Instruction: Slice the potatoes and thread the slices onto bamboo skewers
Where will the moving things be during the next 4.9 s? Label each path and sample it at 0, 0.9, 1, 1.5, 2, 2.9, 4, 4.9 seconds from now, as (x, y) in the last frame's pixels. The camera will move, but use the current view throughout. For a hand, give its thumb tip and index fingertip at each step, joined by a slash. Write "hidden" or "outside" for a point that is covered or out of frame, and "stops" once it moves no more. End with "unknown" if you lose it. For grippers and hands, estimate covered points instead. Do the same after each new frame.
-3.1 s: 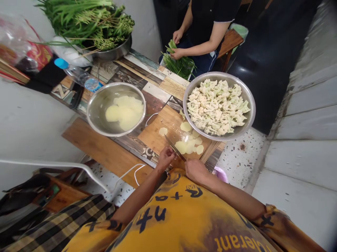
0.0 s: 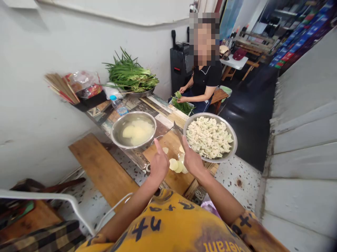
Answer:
cleaver with wooden handle: (179, 134) (177, 164) (175, 165) (172, 169) (172, 168) (174, 168) (177, 173) (174, 168)
peeled potato chunk: hidden (168, 165) (169, 168) (170, 173) hidden hidden hidden hidden
left hand: (167, 155)/(159, 143) (171, 167)/(167, 165) (169, 169)/(166, 169) (172, 171)/(172, 174) stops
right hand: (188, 156)/(185, 138) (185, 179)/(184, 166) (184, 182)/(182, 169) (182, 185)/(180, 175) (182, 182)/(181, 180) (183, 182)/(182, 179) (189, 188)/(187, 185) (185, 184)/(184, 182)

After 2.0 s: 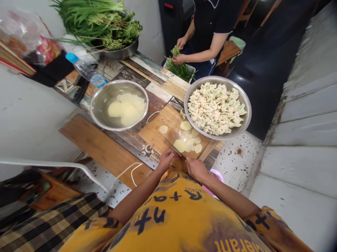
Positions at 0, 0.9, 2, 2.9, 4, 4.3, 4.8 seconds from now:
cleaver with wooden handle: (174, 148) (176, 148) (180, 154) (177, 149) (168, 145) (167, 147) (171, 152)
left hand: (175, 154)/(177, 155) (175, 155)/(176, 157) (175, 154)/(175, 156) (175, 153)/(175, 156) (172, 153)/(173, 158) (170, 154)/(171, 160) (172, 154)/(171, 161)
right hand: (187, 162)/(185, 160) (188, 163)/(186, 159) (195, 169)/(192, 165) (190, 165)/(189, 163) (181, 160)/(181, 157) (181, 163)/(180, 159) (187, 171)/(183, 162)

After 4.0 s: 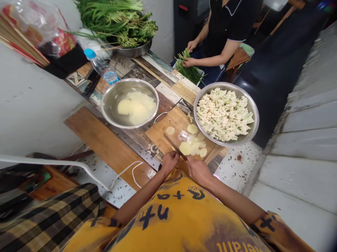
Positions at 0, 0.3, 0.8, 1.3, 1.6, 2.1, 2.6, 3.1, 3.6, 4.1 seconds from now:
cleaver with wooden handle: (175, 147) (174, 149) (177, 154) (172, 151) (170, 149) (168, 149) (182, 148) (196, 146) (182, 154) (178, 154)
peeled potato chunk: hidden hidden hidden hidden hidden hidden hidden (177, 147) (176, 152) (175, 157)
left hand: (177, 155)/(178, 160) (176, 156)/(176, 162) (177, 156)/(176, 163) (175, 153)/(177, 159) (174, 153)/(174, 159) (173, 153)/(175, 156) (173, 154)/(175, 158) (178, 153)/(181, 141) unknown
right hand: (188, 163)/(187, 160) (186, 167)/(185, 162) (192, 174)/(188, 166) (188, 169)/(185, 164) (185, 168)/(183, 158) (184, 168)/(180, 162) unknown

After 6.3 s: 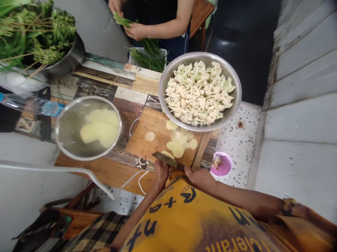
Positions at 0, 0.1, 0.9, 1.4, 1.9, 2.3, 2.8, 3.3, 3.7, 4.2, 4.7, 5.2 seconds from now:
cleaver with wooden handle: (166, 160) (164, 158) (159, 155) (159, 152) (169, 140) (175, 134) (188, 140) (188, 145) (174, 152) (241, 151) (261, 174) (250, 163)
peeled potato chunk: hidden hidden hidden hidden (158, 155) hidden hidden hidden (165, 161) (185, 163) (201, 165) (200, 167)
left hand: (166, 160)/(167, 164) (166, 159)/(167, 164) (166, 158)/(166, 164) (167, 158)/(170, 162) (159, 157)/(164, 159) (154, 142)/(157, 144) (168, 151)/(170, 142) (156, 147)/(156, 149) (165, 158)/(164, 162) (212, 180)/(215, 180) (201, 169)/(200, 157) (200, 167)/(199, 168)
right hand: (188, 176)/(185, 170) (186, 175)/(184, 169) (179, 170)/(177, 165) (178, 167)/(175, 162) (182, 154)/(182, 153) (188, 148)/(188, 147) (200, 153)/(199, 154) (199, 160)/(198, 159) (188, 166)/(188, 165) (247, 173)/(242, 170) (261, 189)/(255, 188) (252, 179)/(248, 173)

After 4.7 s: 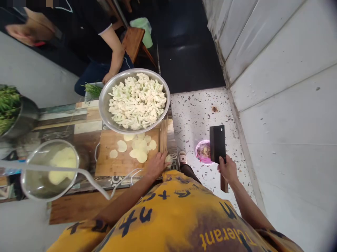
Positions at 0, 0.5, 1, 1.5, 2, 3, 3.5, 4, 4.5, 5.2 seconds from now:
cleaver with wooden handle: (217, 143) (205, 139) (223, 152) (187, 145) (165, 148) (137, 155) (79, 163) (60, 158) (122, 154) (146, 152)
pile of potato slices: (141, 148) (141, 148) (141, 148) (141, 148) (141, 148) (128, 142) (63, 158) (58, 167) stops
few potato offcut slices: (128, 137) (128, 137) (128, 137) (128, 137) (128, 137) (128, 137) (128, 137) (128, 137) (122, 137) (136, 143)
left hand: (170, 163)/(167, 152) (165, 161)/(165, 162) unknown
right hand: (220, 157)/(219, 158) (209, 152)/(209, 148) (225, 165)/(224, 166) (194, 157)/(195, 158) (166, 157)/(170, 158) (135, 161)/(140, 161) (76, 170)/(79, 170) (69, 165)/(65, 166) (130, 165)/(135, 166) (150, 161)/(155, 162)

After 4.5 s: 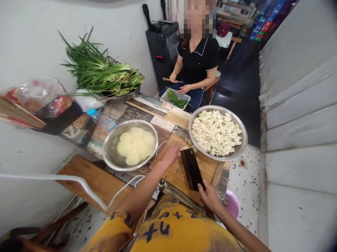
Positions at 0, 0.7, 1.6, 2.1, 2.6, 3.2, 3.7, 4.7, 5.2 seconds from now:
cleaver with wooden handle: (192, 168) (204, 177) (167, 141) (162, 124) (154, 123) stops
steel bowl of water and potato slices: (130, 145) (130, 145) (130, 145) (135, 146) (136, 146) (135, 146) (135, 145) (163, 166) (180, 172)
pile of potato slices: (136, 145) (136, 145) (136, 145) (138, 145) (139, 145) (137, 145) (138, 146) (166, 164) (180, 171)
few potato offcut slices: (184, 148) (187, 159) hidden hidden hidden hidden hidden hidden hidden
left hand: (178, 148)/(181, 144) (187, 164)/(187, 155) (132, 149)/(127, 144) (128, 163)/(122, 160) (132, 165)/(130, 161) (131, 164)/(128, 162) (129, 163)/(128, 160) (147, 188)/(144, 181) (164, 194)/(163, 182)
right hand: (197, 184)/(196, 186) (208, 189)/(207, 192) (174, 154)/(173, 156) (168, 135)/(168, 129) (159, 131)/(158, 130) (155, 143)/(154, 140) (153, 144)/(154, 141) (184, 175)/(182, 169) (199, 186)/(197, 183)

